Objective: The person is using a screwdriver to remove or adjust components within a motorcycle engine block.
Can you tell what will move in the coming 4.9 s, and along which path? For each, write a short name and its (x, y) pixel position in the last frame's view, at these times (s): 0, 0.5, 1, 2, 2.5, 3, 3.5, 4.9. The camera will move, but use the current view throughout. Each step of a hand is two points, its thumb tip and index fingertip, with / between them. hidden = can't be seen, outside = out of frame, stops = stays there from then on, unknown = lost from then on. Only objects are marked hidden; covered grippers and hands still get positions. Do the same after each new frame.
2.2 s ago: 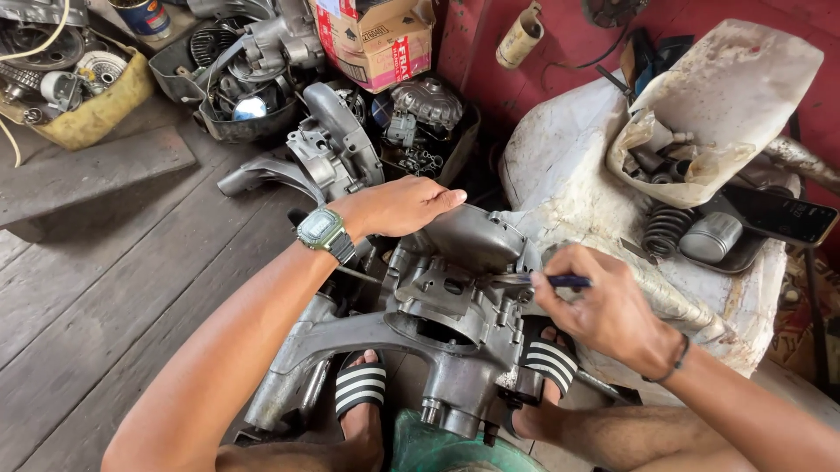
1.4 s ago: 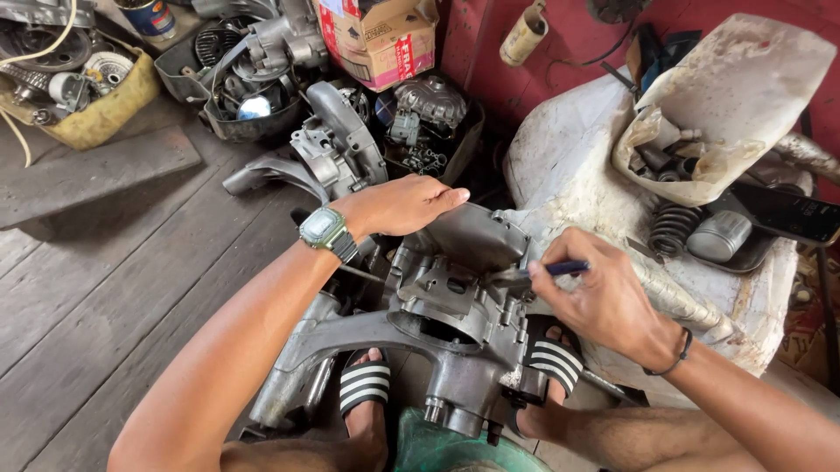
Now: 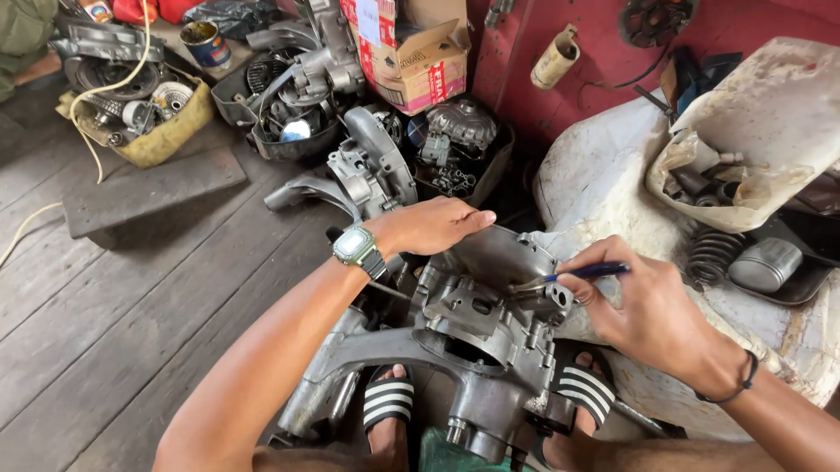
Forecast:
small wire brush with blue handle: (564, 275) (558, 283) (647, 267) (572, 288) (540, 280) (530, 271) (624, 274) (486, 310)
silver engine block with swingarm: (479, 328) (479, 328) (479, 328) (479, 335) (457, 331) (454, 325) stops
left hand: (495, 216)/(450, 226) (440, 212)/(436, 233) (336, 309)/(331, 314) (346, 329)/(328, 329) (328, 345)/(327, 345) (328, 345)/(330, 347) (321, 346)/(313, 342) (475, 208)/(439, 231)
right hand: (565, 288)/(572, 265) (558, 293)/(567, 272) (654, 254)/(638, 261) (572, 304)/(563, 276) (547, 292)/(531, 261) (538, 287)/(522, 255) (610, 271)/(601, 275) (536, 337)/(499, 316)

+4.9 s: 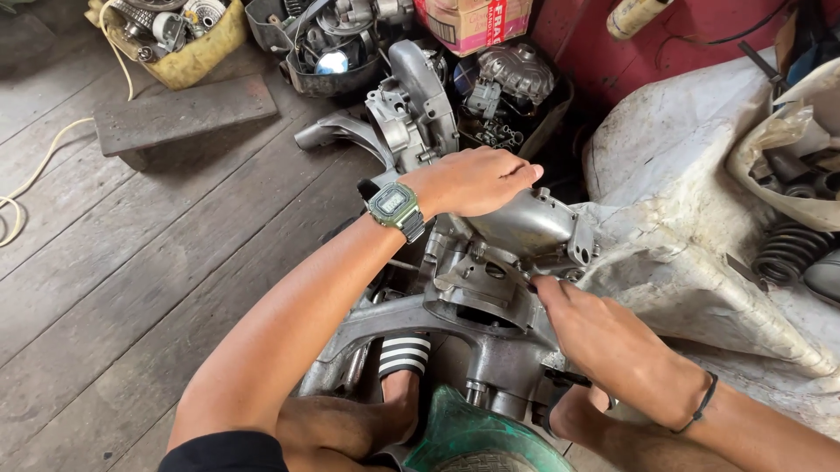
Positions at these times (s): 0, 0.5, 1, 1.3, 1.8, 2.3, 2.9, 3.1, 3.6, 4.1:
small wire brush with blue handle: (532, 285) (544, 319) (524, 317) (503, 297) (524, 292) (515, 277) (546, 304) (517, 299) (505, 289) (577, 301)
right hand: (585, 320)/(544, 293) (579, 390)/(563, 326) (573, 395)/(544, 328) (546, 326)/(518, 310) (551, 317)/(542, 301) (545, 297)/(537, 300) (575, 366)/(574, 319) (580, 337)/(539, 307) (550, 309)/(520, 297) (610, 328)/(589, 320)

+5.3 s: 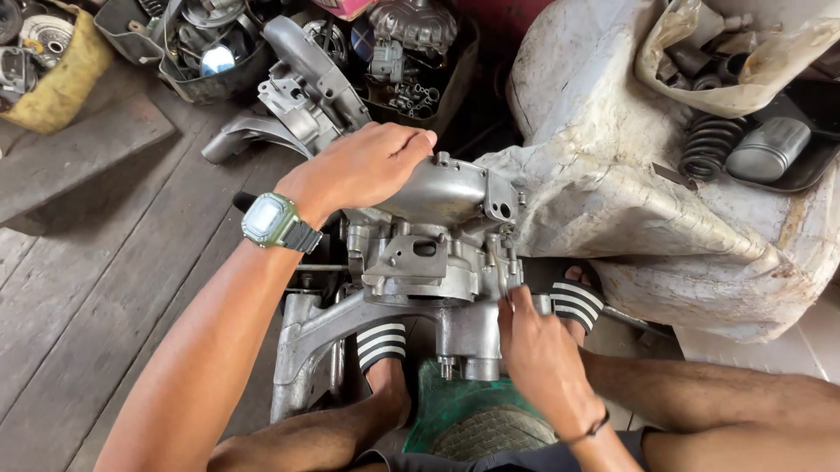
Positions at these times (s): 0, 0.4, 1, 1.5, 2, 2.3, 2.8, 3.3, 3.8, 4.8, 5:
small wire brush with blue handle: (505, 291) (505, 281) (522, 311) (522, 298) (493, 357) (507, 351) (509, 347) (538, 351) (514, 340) (412, 341) (377, 364)
right hand: (503, 305)/(506, 307) (504, 300)/(513, 300) (519, 328)/(524, 334) (516, 314)/(520, 324) (498, 372)/(504, 375) (519, 362)/(521, 370) (517, 357)/(522, 360) (540, 377)/(549, 384) (513, 365)/(518, 356) (410, 402)/(414, 345) (368, 363)/(373, 385)

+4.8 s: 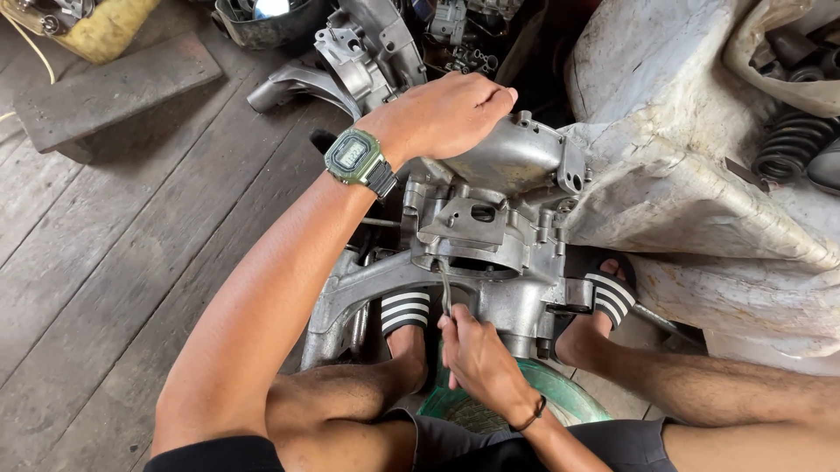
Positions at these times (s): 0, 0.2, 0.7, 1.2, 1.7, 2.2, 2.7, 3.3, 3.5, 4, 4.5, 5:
small wire brush with blue handle: (448, 309) (419, 324) (417, 314) (416, 315) (438, 321) (379, 398) (570, 298) (553, 231) (558, 228) (537, 225) (528, 219) (529, 223)
left hand: (516, 92)/(468, 122) (520, 92)/(471, 125) (514, 93)/(469, 120) (513, 94)/(468, 120) (512, 91)/(469, 119) (513, 91)/(467, 119) (518, 95)/(472, 126) (516, 92)/(470, 127) (519, 92)/(474, 131) (511, 90)/(483, 142) stops
right hand: (438, 368)/(450, 314) (411, 322)/(413, 344) (413, 311)/(406, 332) (415, 315)/(401, 331) (442, 310)/(421, 321) (391, 405)/(375, 433) (601, 336)/(575, 292) (596, 259)/(582, 244) (585, 250)/(565, 220) (559, 242)/(541, 232) (544, 236)/(533, 232) (542, 236)/(534, 236)

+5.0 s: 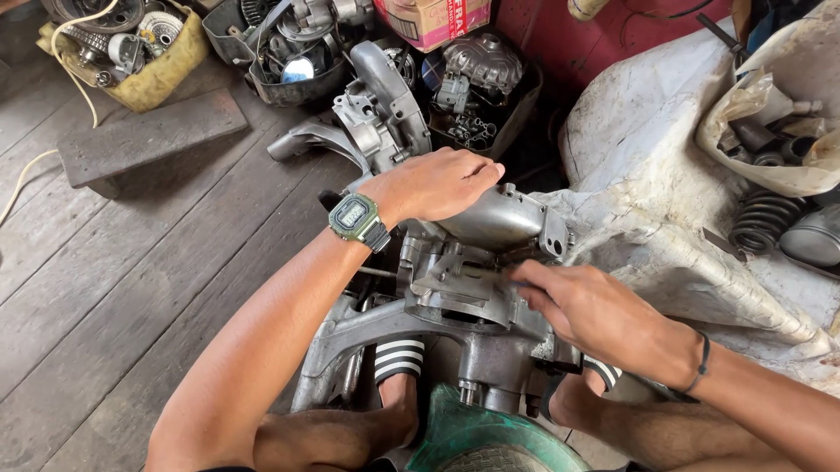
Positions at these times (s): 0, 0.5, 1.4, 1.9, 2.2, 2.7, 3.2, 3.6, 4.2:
small wire brush with blue handle: (512, 281) (516, 292) (512, 288) (511, 292) (513, 295) (543, 293) (525, 298) (506, 295) (536, 297)
left hand: (498, 166)/(474, 206) (497, 168)/(473, 208) (495, 168)/(486, 207) (504, 164)/(462, 195) (502, 165)/(460, 191) (501, 163)/(459, 192) (503, 167)/(461, 195) (501, 168)/(459, 195) (500, 168)/(466, 201)
right hand: (523, 294)/(516, 293) (520, 304)/(508, 307) (524, 296)/(515, 296) (522, 299)/(514, 296) (524, 300)/(516, 297) (549, 297)/(545, 300) (533, 302)/(527, 306) (518, 300)/(506, 297) (545, 304)/(532, 304)

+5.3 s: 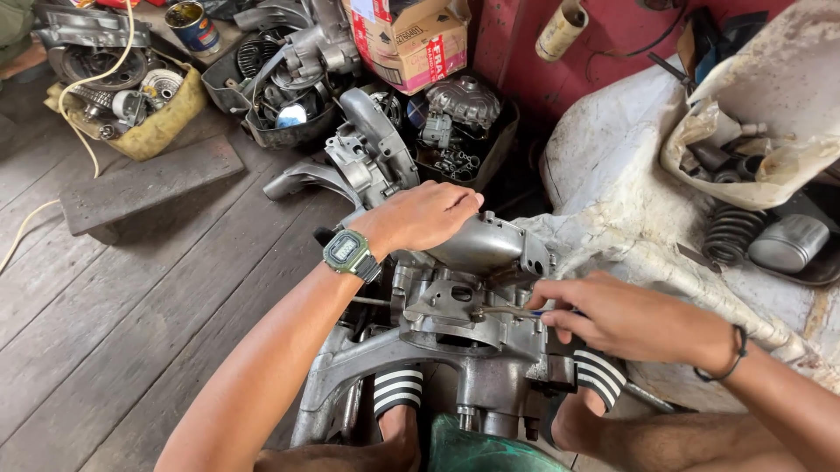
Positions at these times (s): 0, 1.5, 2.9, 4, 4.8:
small wire brush with blue handle: (535, 312) (502, 313) (498, 299) (479, 296) (490, 299)
left hand: (479, 195)/(445, 222) (480, 195)/(447, 227) (475, 197)/(453, 234) (478, 195)/(464, 234) (478, 196)/(447, 225)
right hand: (541, 319)/(534, 319) (511, 323)/(519, 324) (506, 307)/(505, 310) (492, 317)/(479, 304) (500, 323)/(500, 322)

